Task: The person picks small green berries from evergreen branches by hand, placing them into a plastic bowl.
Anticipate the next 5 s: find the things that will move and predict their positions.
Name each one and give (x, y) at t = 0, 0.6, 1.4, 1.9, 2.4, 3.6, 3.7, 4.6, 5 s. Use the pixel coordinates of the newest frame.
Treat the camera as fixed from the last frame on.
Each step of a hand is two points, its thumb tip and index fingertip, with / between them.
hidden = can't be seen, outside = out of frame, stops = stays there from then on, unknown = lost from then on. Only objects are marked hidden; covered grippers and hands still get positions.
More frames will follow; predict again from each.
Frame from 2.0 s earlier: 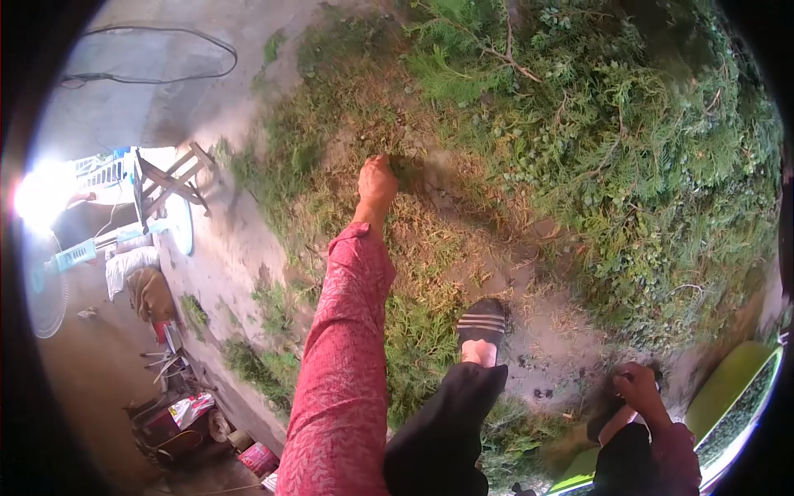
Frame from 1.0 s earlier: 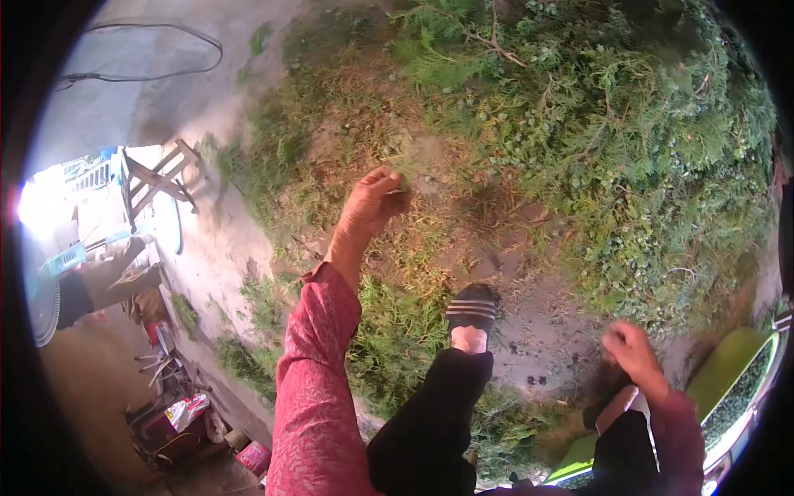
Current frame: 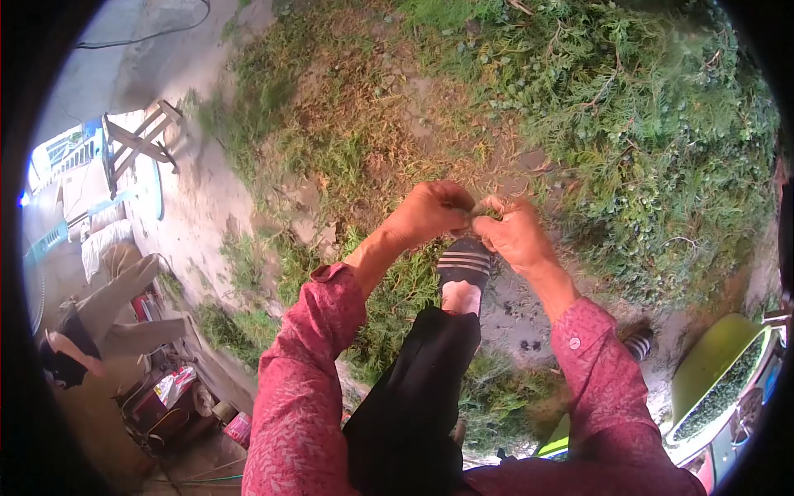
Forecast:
small evergreen sprig: (481, 215) (529, 198) hidden hidden hidden hidden hidden hidden hidden
left hand: (468, 219)/(472, 211) (452, 257)/(458, 248) (426, 118)/(419, 121) (364, 92)/(365, 89) (378, 86)/(374, 89) (509, 149)/(506, 131) (502, 125)/(497, 105) (519, 203)/(515, 191) (453, 190)/(455, 178)
right hand: (472, 224)/(473, 214) (527, 197)/(528, 193) (501, 219)/(504, 212) (502, 216)/(503, 214) (502, 215)/(502, 217) (537, 189)/(525, 196) (530, 204)/(521, 209) (543, 180)/(527, 178) (531, 218)/(523, 215)

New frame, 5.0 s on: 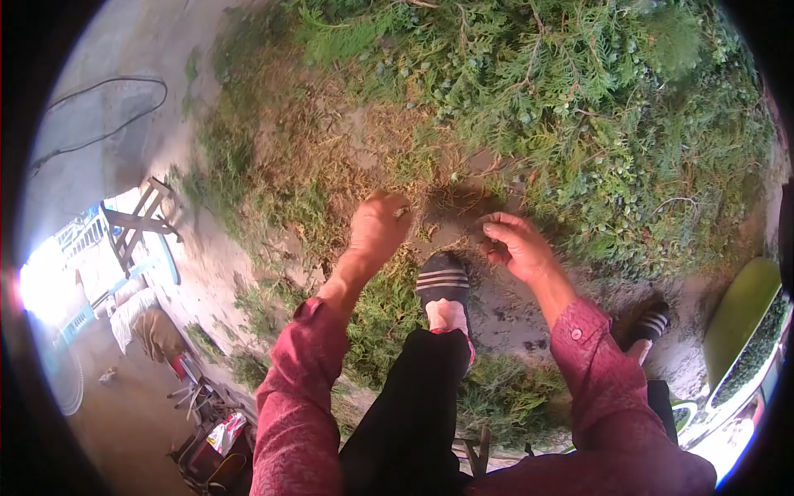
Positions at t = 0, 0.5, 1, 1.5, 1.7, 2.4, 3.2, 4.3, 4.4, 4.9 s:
left hand: (405, 216)/(404, 203) (461, 183)/(454, 166) (449, 185)/(446, 173) (448, 211)/(445, 201) (474, 236)/(473, 220) (533, 373)/(539, 364) (568, 383)/(567, 367) (565, 367)/(563, 349) stops
right hand: (486, 226)/(479, 224) (513, 197)/(512, 191) (534, 175)/(538, 180) (518, 184)/(520, 176) (538, 204)/(531, 205) (657, 453)/(665, 447) (621, 305)/(626, 292) (625, 326)/(622, 322) (621, 332)/(620, 326) (616, 331)/(611, 324)

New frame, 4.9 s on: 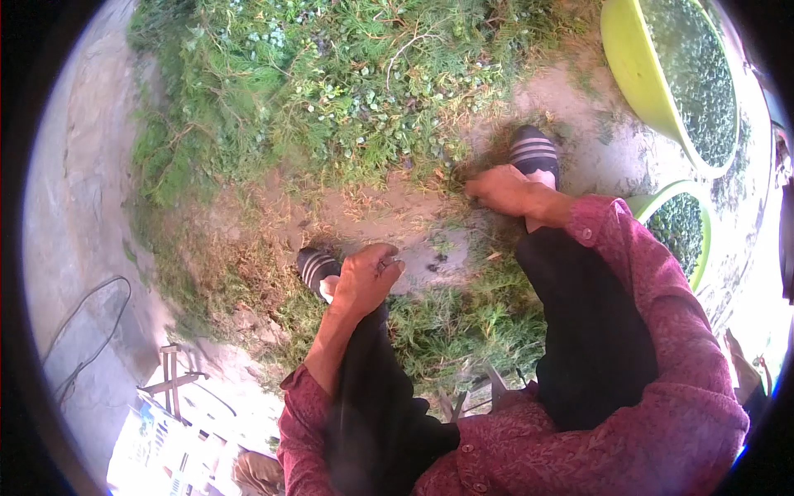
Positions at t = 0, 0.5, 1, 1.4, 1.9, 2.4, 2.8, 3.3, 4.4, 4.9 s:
tiny evergreen sprig: hidden hidden hidden hidden (417, 200) (433, 212) (437, 219) (428, 226) hidden hidden
left hand: (401, 266)/(393, 252) (405, 267)/(398, 251) (416, 264)/(410, 250) (434, 214)/(445, 217) (408, 197)/(419, 202) (441, 222)/(439, 224) (433, 226)/(431, 240) (427, 230)/(423, 248) (430, 289)/(431, 259) (431, 290)/(432, 261)
right hand: (483, 194)/(477, 192) (470, 199)/(471, 189) (474, 142)/(473, 134) (456, 169)/(457, 166) (460, 178)/(444, 179) (433, 198)/(433, 200) (444, 206)/(441, 207) (444, 223)/(440, 225) (462, 153)/(465, 148) (469, 158)/(466, 158)

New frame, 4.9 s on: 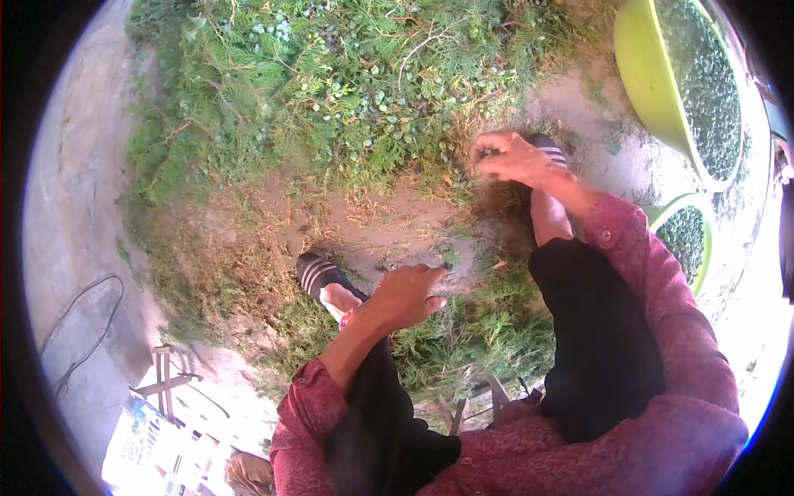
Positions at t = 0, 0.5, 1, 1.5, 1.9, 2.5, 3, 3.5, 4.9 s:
left hand: (441, 302)/(440, 271) (442, 301)/(443, 270) (440, 300)/(438, 271) (437, 298)/(435, 270) (440, 292)/(438, 265) (435, 255)/(422, 225) (412, 271)/(402, 248) (402, 278)/(396, 255) (421, 245)/(420, 255)
right hand: (483, 167)/(479, 166) (471, 196)/(465, 186) (465, 184)/(465, 169) (463, 200)/(463, 197) (461, 201)/(463, 197) (452, 219)/(454, 226) (431, 218)/(432, 214) (424, 219)/(421, 217) (438, 248)/(432, 236)

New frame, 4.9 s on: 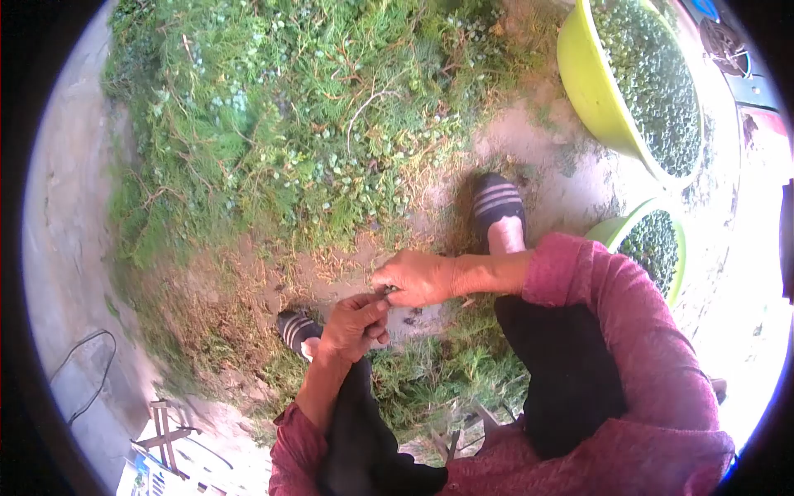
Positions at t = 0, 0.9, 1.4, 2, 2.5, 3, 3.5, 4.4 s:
leafy evergreen sprig: hidden hidden hidden (550, 187) hidden outside outside hidden
left hand: (380, 299)/(382, 308) (397, 352)/(399, 319) (394, 346)/(394, 317) outside/(332, 484) unknown
right hand: (396, 300)/(390, 290) (630, 236)/(635, 204) (474, 87)/(485, 74) (622, 221)/(587, 127) unknown

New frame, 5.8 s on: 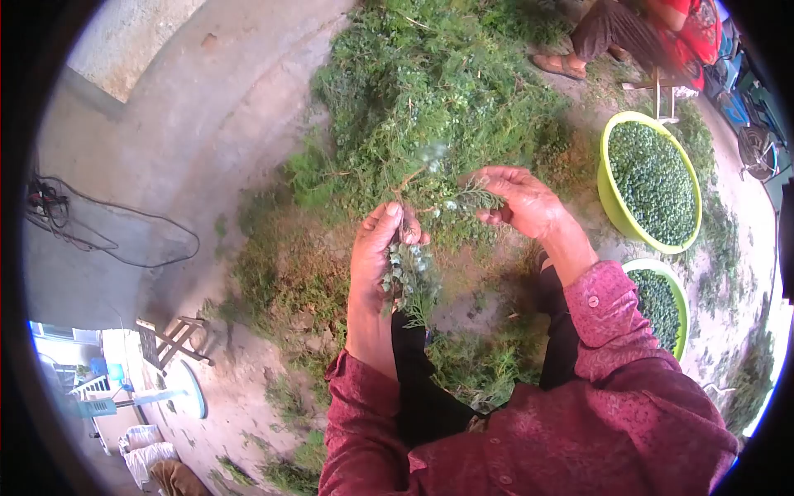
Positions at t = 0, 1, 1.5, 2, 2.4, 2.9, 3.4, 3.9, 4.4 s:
evergreen branch with green berries: (416, 236) (428, 246) (394, 260) (407, 266) (392, 266) (402, 266) (398, 266) (405, 268) (407, 274)
left hand: (394, 205)/(403, 227) (410, 215)/(420, 221) (365, 230)/(377, 235) (391, 230)/(402, 237) (358, 232)/(371, 239) (369, 235)/(383, 245) (360, 240)/(372, 247) (369, 241)/(380, 251) (386, 241)/(395, 250)
right hand: (478, 182)/(467, 184) (443, 207)/(441, 206) (452, 192)/(451, 191) (425, 219)/(420, 208) (471, 155)/(470, 162) (436, 216)/(436, 207) (470, 181)/(468, 185) (448, 210)/(447, 209) (449, 203)/(452, 203)

